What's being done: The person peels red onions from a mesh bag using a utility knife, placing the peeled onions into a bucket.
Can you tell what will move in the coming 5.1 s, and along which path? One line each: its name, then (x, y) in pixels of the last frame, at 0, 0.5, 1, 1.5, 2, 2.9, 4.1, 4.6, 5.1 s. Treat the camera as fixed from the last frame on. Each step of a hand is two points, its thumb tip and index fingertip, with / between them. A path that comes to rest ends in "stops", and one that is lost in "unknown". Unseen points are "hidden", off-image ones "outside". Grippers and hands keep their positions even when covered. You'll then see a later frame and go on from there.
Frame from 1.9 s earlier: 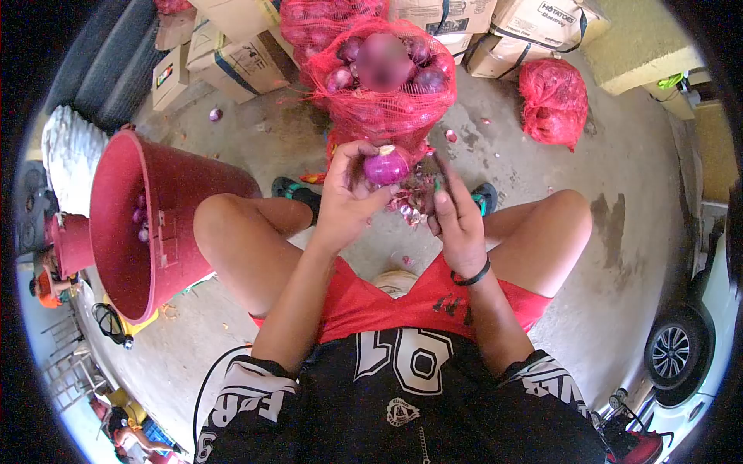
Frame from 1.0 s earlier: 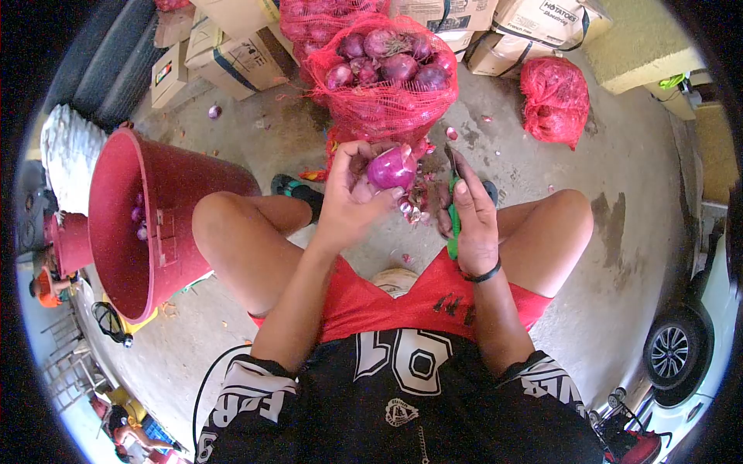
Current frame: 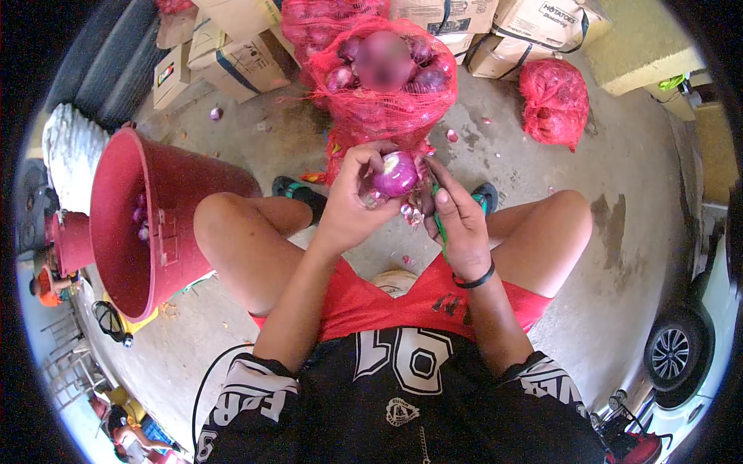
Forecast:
small red onion: (395, 174) (371, 162) (378, 168) (386, 171) (387, 177) (390, 190) hidden hidden hidden
green-handled utility knife: (435, 195) (433, 186) (416, 199) (415, 202) (423, 196) (466, 191) (417, 208) (415, 188) (417, 193)
large red onion: (430, 80) (430, 80) (430, 80) (430, 80) (430, 80) (430, 80) (433, 82) (357, 54) (340, 130)
left hand: (402, 198)/(382, 163) (352, 168)/(355, 134) (364, 169)/(382, 152) (360, 161)/(391, 156) (369, 166)/(393, 156) (376, 185)/(396, 164) (417, 94)/(447, 72) (353, 63)/(351, 33) (312, 132)/(331, 109)
right hand: (437, 193)/(429, 161) (430, 196)/(430, 166) (416, 213)/(415, 173) (413, 214)/(417, 168) (422, 206)/(418, 171) (477, 180)/(464, 148) (405, 215)/(414, 204) (414, 201)/(415, 171) (418, 202)/(413, 176)

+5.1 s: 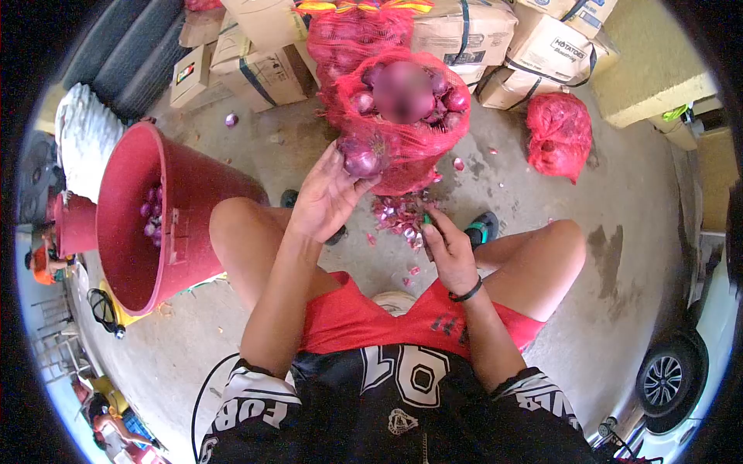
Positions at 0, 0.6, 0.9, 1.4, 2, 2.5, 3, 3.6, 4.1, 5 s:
green-handled utility knife: (426, 219) (422, 212) (426, 214) (427, 214) (430, 212) (429, 214) (443, 224) (430, 207) (420, 217) (446, 226)
large red onion: (363, 155) (394, 190) (395, 189) (401, 195) (403, 196) (402, 201) (395, 197) (397, 187) (398, 192) (399, 204)
left hand: (337, 154)/(355, 134) (405, 216)/(397, 157) (398, 211)/(396, 166) (396, 202)/(401, 176) (411, 204)/(410, 172) (402, 209)/(405, 179) (400, 211)/(403, 177) (390, 199)/(384, 165) (406, 211)/(390, 178) (396, 220)/(392, 179)
right hand: (427, 228)/(424, 203) (420, 225)/(433, 181) (421, 226)/(429, 185) (423, 224)/(430, 186) (424, 223)/(429, 192) (425, 223)/(427, 195) (450, 212)/(433, 189) (431, 215)/(435, 194) (416, 228)/(429, 185) (450, 210)/(437, 188)

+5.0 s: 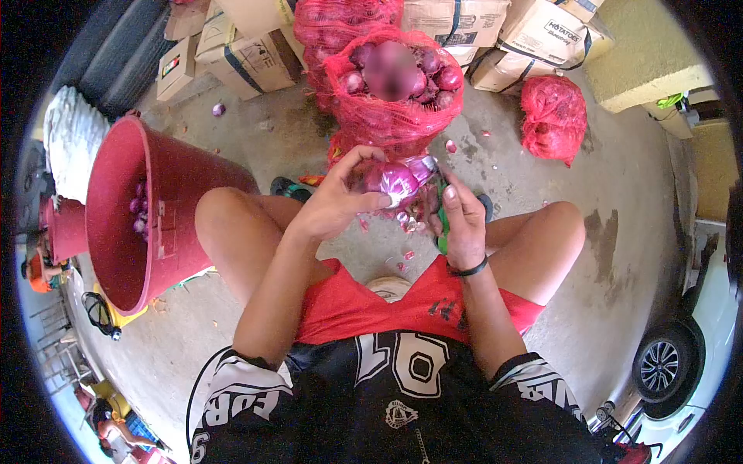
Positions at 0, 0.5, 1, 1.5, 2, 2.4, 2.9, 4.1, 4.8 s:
green-handled utility knife: (442, 206) (430, 219) (469, 196) (444, 201) (443, 198) (462, 176) (456, 182) (464, 180) (424, 206)
large red onion: (392, 183) (390, 168) (386, 175) (393, 189) (398, 192) (406, 204) (393, 170) (401, 196) (392, 183)
left hand: (389, 201)/(384, 159) (391, 176)/(389, 137) (388, 191)/(391, 143) (401, 207)/(401, 165) (408, 210)/(405, 169) (408, 233)/(411, 177) (396, 194)/(389, 141) (396, 211)/(410, 171) (381, 176)/(393, 159)
right hand: (446, 189)/(431, 167) (439, 214)/(416, 183) (468, 178)/(465, 157) (419, 206)/(432, 171) (435, 206)/(440, 184) (454, 178)/(464, 159) (438, 188)/(447, 169) (442, 181)/(442, 181) (422, 220)/(425, 172)

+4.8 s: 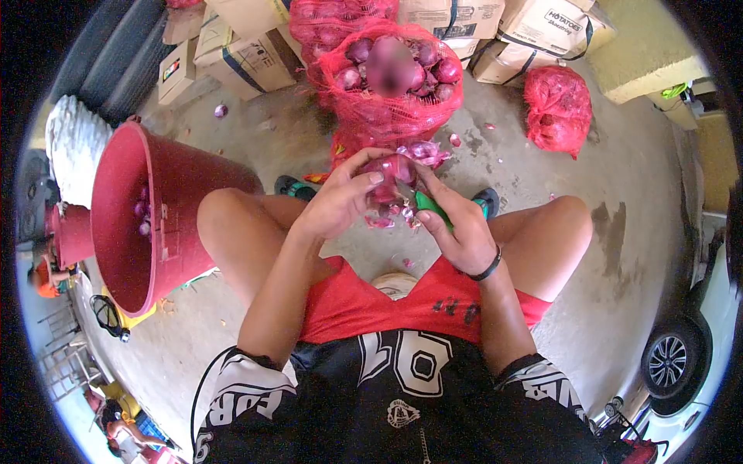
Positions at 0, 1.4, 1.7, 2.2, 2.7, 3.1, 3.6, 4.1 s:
green-handled utility knife: (423, 202) (416, 195) (416, 198) (416, 197) (450, 180) (442, 199) (466, 175) (418, 193)
large red onion: (390, 179) (378, 156) (383, 163) (382, 165) (397, 180) (393, 168) (391, 181) (381, 155)
left hand: (378, 172)/(390, 154) (377, 168)/(371, 134) (391, 185)/(369, 140) (391, 185)/(370, 140) (388, 199)/(389, 150) (386, 184)/(381, 144) (382, 200)/(380, 154) (389, 174)/(376, 141)
right hand: (421, 216)/(422, 167) (417, 205)/(420, 163) (417, 210)/(419, 165) (417, 207)/(413, 172) (453, 182)/(453, 152) (441, 200)/(449, 151) (463, 172)/(463, 143) (419, 204)/(423, 158)

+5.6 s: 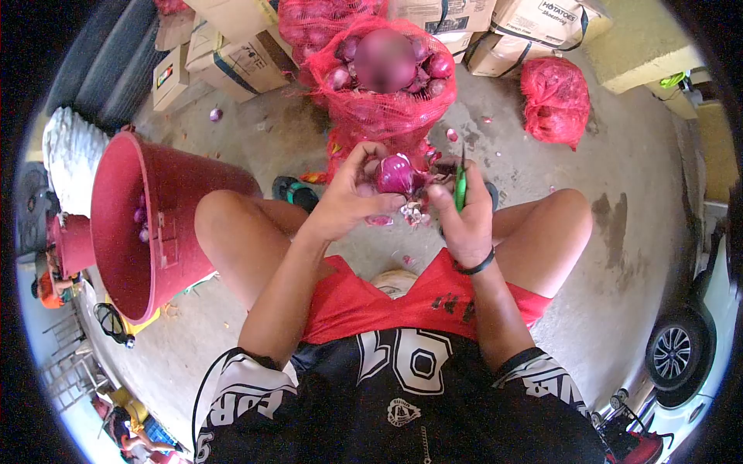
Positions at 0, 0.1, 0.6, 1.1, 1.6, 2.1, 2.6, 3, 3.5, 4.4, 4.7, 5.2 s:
green-handled utility knife: (461, 183) (450, 190) (496, 163) (416, 195) (454, 191) (414, 194) (417, 188) (413, 195) (422, 190) (419, 191) (429, 190) (412, 203)
large red onion: (395, 175) (396, 176) (400, 199) (383, 169) (383, 172) (373, 162) (379, 153) (371, 154) (368, 152) (382, 176) (381, 184) (375, 177)
left hand: (404, 200)/(391, 160) (407, 200)/(395, 155) (397, 225)/(403, 169) (391, 187)/(383, 149) (371, 183)/(374, 137) (354, 153)/(371, 137) (355, 147)/(377, 131) (352, 158)/(363, 127) (380, 173)/(354, 124) (386, 186)/(377, 150) stops
right hand: (432, 187)/(442, 175) (423, 189)/(436, 174) (469, 155)/(471, 152) (412, 209)/(419, 159) (453, 182)/(449, 148) (410, 208)/(412, 170) (410, 200)/(416, 158) (406, 210)/(415, 160) (414, 206)/(421, 163) (411, 201)/(421, 156) (424, 199)/(429, 159) (410, 214)/(414, 167)

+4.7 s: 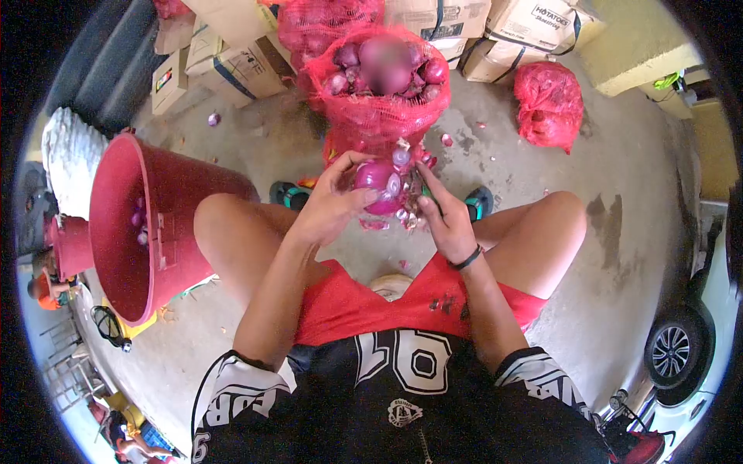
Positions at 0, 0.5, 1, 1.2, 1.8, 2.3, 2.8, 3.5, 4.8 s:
green-handled utility knife: (424, 191) (408, 204) (413, 212) (416, 199) (417, 203) (410, 201) (419, 204) (441, 217) (415, 194)
large red onion: (377, 186) (372, 179) (371, 173) (377, 181) (374, 179) (373, 178) (379, 183) (386, 193) (374, 163)
left hand: (375, 193)/(374, 157) (377, 188)/(376, 158) (363, 171)/(371, 150) (368, 178)/(377, 156) (356, 168)/(376, 156) (362, 167)/(376, 155) (367, 171)/(380, 159) (377, 204)/(392, 165) (380, 180)/(362, 146)
right hand: (420, 201)/(423, 161) (406, 214)/(409, 168) (409, 218)/(412, 172) (415, 208)/(418, 169) (412, 214)/(425, 166) (409, 217)/(408, 171) (415, 216)/(417, 170) (438, 192)/(432, 162) (409, 205)/(416, 159)

